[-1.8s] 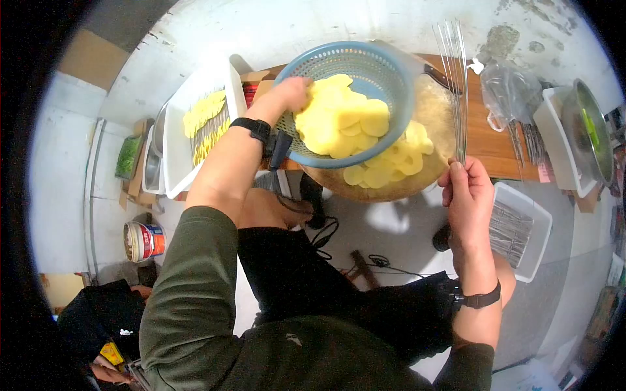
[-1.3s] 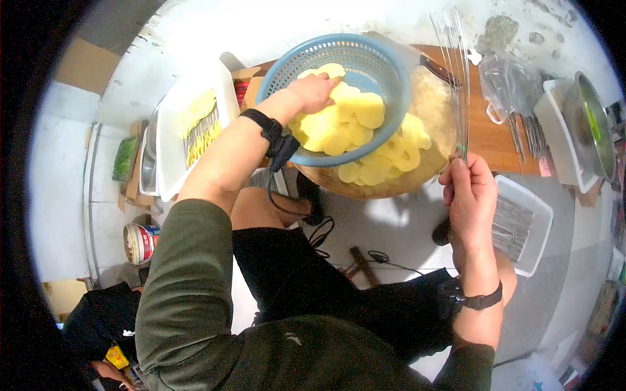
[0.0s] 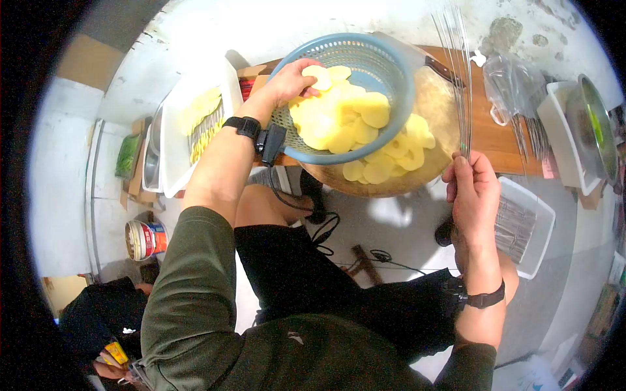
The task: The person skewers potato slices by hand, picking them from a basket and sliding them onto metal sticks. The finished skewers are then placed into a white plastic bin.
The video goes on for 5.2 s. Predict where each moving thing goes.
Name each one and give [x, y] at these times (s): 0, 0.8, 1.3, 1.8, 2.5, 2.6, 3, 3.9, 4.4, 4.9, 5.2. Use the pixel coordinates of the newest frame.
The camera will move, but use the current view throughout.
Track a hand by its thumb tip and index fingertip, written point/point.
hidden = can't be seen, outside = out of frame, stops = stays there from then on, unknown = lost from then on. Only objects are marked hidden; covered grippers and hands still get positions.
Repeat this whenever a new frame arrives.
bunch of metal skewers: [462, 96] [489, 95] [505, 101] [483, 91] [473, 86] [474, 86] [423, 103] [371, 120] [404, 111] [414, 112] [413, 111]
potato slice: [316, 77] [419, 106] hidden hidden hidden hidden hidden hidden hidden hidden hidden
left hand: [320, 76]/[322, 68] [425, 97]/[426, 92] [420, 127]/[421, 116] [334, 121]/[336, 102] [342, 98]/[338, 84] [338, 87]/[334, 77] [321, 78]/[326, 78] [324, 77]/[328, 76] [324, 85]/[330, 83] [340, 136]/[342, 120] [337, 143]/[341, 124]
right hand: [460, 155]/[452, 159] [478, 152]/[468, 157] [492, 161]/[482, 162] [475, 151]/[467, 156] [467, 148]/[460, 153] [468, 148]/[461, 154] [430, 160]/[425, 165] [380, 167]/[380, 172] [407, 156]/[405, 161] [415, 159]/[413, 163] [414, 159]/[412, 162]

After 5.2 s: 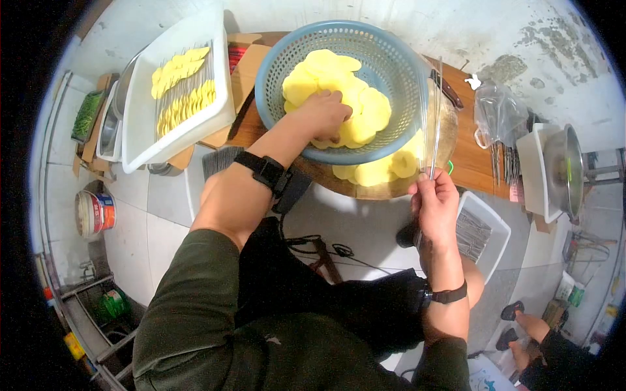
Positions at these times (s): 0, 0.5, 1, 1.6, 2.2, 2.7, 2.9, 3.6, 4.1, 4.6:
bunch of metal skewers: [431, 127] [433, 127] [407, 128] [403, 125] [404, 123] [398, 122] [398, 123] [395, 119] [396, 125] [396, 129]
potato slice: hidden [351, 93] [360, 75] [350, 59] [340, 51] [338, 53] [337, 53] [349, 65] [351, 66] [354, 66]
left hand: [333, 137]/[340, 118] [352, 85]/[353, 81] [352, 70]/[356, 66] [352, 61]/[355, 58] [345, 54]/[349, 49] [343, 54]/[347, 52] [342, 53]/[347, 51] [353, 65]/[355, 62] [358, 63]/[358, 58] [360, 63]/[359, 60]
right hand: [422, 173]/[418, 175] [424, 173]/[420, 175] [405, 175]/[402, 178] [401, 172]/[399, 174] [401, 173]/[399, 173] [397, 173]/[395, 175] [397, 173]/[395, 176] [393, 170]/[391, 175] [391, 172]/[388, 176] [390, 175]/[388, 178]

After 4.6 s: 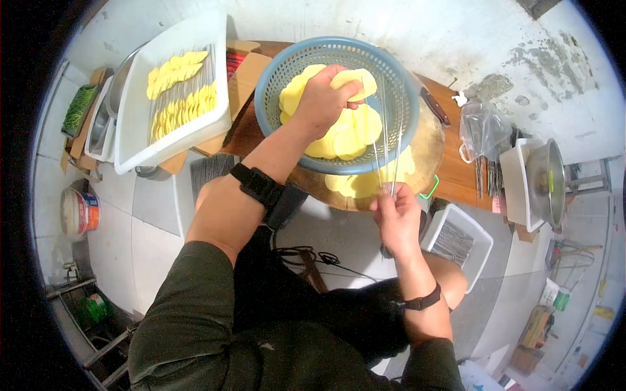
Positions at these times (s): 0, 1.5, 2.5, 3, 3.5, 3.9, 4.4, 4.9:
bunch of metal skewers: [389, 145] [444, 139] [448, 134] [455, 136] [417, 136] [393, 137] [391, 134] [396, 137]
potato slice: [354, 84] [418, 126] [422, 121] [429, 124] [389, 132] [363, 141] [361, 137] [366, 139]
potato slice: hidden [335, 91] [312, 88] [318, 77] [325, 71] [350, 84] [337, 74] [333, 68]
left hand: [360, 81]/[359, 78] [339, 88]/[340, 84] [311, 85]/[319, 75] [314, 63]/[312, 71] [327, 61]/[332, 64] [350, 84]/[357, 79] [340, 77]/[343, 73] [340, 70]/[342, 65]
right hand: [383, 188]/[380, 191] [426, 181]/[421, 184] [431, 177]/[427, 178] [436, 180]/[431, 183] [410, 185]/[407, 188] [394, 186]/[391, 190] stops

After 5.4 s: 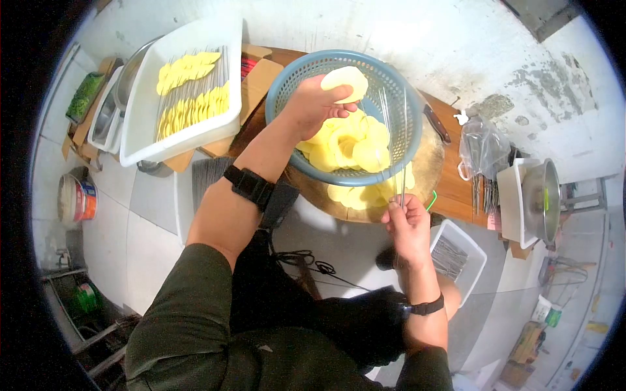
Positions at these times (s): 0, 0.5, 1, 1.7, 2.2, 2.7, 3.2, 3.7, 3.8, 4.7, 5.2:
bunch of metal skewers: [397, 153] [395, 154] [393, 151] [389, 153] [393, 148] [394, 148] [391, 144] [390, 144] [390, 144] [388, 136] [389, 138]
potato slice: [371, 153] [368, 155] [369, 149] [367, 148] [371, 138] [370, 138] [367, 136] [369, 135] [368, 135] [379, 138] [380, 136]
potato slice: [344, 84] [344, 86] [353, 95] [354, 95] [361, 102] [362, 99] [361, 97] [362, 99] [362, 99] [372, 106] [373, 105]
left hand: [351, 85]/[354, 84] [351, 87]/[356, 84] [360, 98]/[361, 94] [360, 93]/[359, 91] [367, 104]/[366, 99] [370, 103]/[372, 99] [368, 101]/[369, 96] [370, 104]/[371, 97] [370, 105]/[371, 97] [383, 120]/[369, 137] [373, 123]/[366, 127]
right hand: [392, 201]/[390, 202] [390, 200]/[388, 202] [383, 197]/[381, 199] [382, 196]/[379, 199] [386, 187]/[383, 193] [385, 184]/[382, 188] [383, 180]/[379, 183] stops

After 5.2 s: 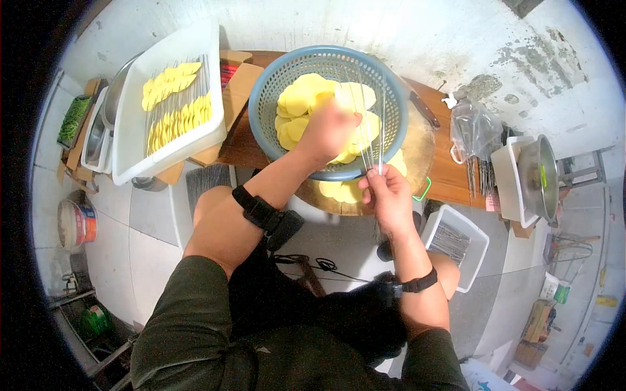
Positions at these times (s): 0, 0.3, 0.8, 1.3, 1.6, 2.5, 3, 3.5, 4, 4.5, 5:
bunch of metal skewers: [374, 129] [378, 128] [386, 133] [368, 143] [367, 146] [369, 151] [369, 154] [371, 153] [375, 151] stops
potato slice: [364, 127] [366, 124] [360, 109] [333, 89] [333, 85] [339, 85] [345, 85] [341, 83] [346, 92] [344, 94] [350, 100]
potato slice: [355, 97] [355, 95] [346, 83] [321, 62] [319, 59] [324, 57] [329, 56] [325, 55] [330, 62] [329, 65] [336, 70]
left hand: [357, 115]/[351, 120] [362, 113]/[371, 106] [350, 105]/[354, 99] [326, 74]/[334, 66] [326, 72]/[333, 64] [331, 70]/[336, 62] [338, 73]/[342, 61] [337, 72]/[340, 62] [338, 76]/[342, 67] [339, 83]/[344, 73] [345, 85]/[350, 73]
right hand: [371, 168]/[366, 171] [372, 168]/[369, 170] [380, 171]/[378, 172] [374, 191]/[371, 192] [372, 195]/[369, 196] [371, 200]/[369, 205] [372, 202]/[370, 205] [371, 199]/[369, 202] [369, 194]/[367, 194] [366, 189]/[364, 191] [371, 189]/[368, 192]

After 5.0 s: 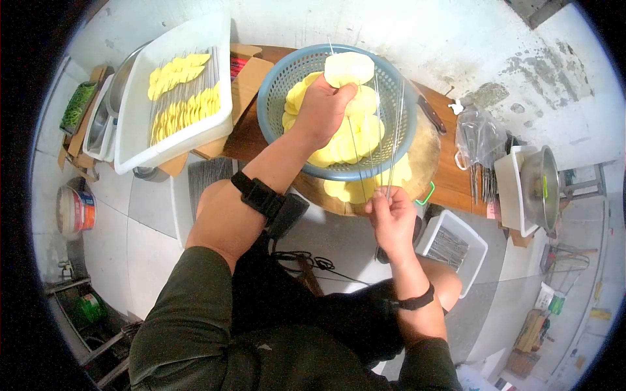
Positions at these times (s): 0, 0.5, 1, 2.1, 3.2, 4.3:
bunch of metal skewers: [384, 149] [385, 148] [388, 147] [382, 144] [379, 136] [449, 152]
potato slice: [362, 101] [361, 101] [363, 102] [354, 119] [357, 124] [422, 163]
potato slice: [349, 69] [346, 69] [348, 71] [343, 86] [355, 94] [429, 122]
left hand: [358, 85]/[364, 74] [356, 84]/[362, 72] [358, 88]/[366, 78] [337, 70]/[345, 73] [346, 73]/[353, 79] [309, 117]/[308, 100]
right hand: [377, 190]/[374, 193] [378, 189]/[375, 192] [381, 186]/[379, 190] [374, 185]/[372, 190] [378, 181]/[376, 181] [440, 179]/[433, 179]

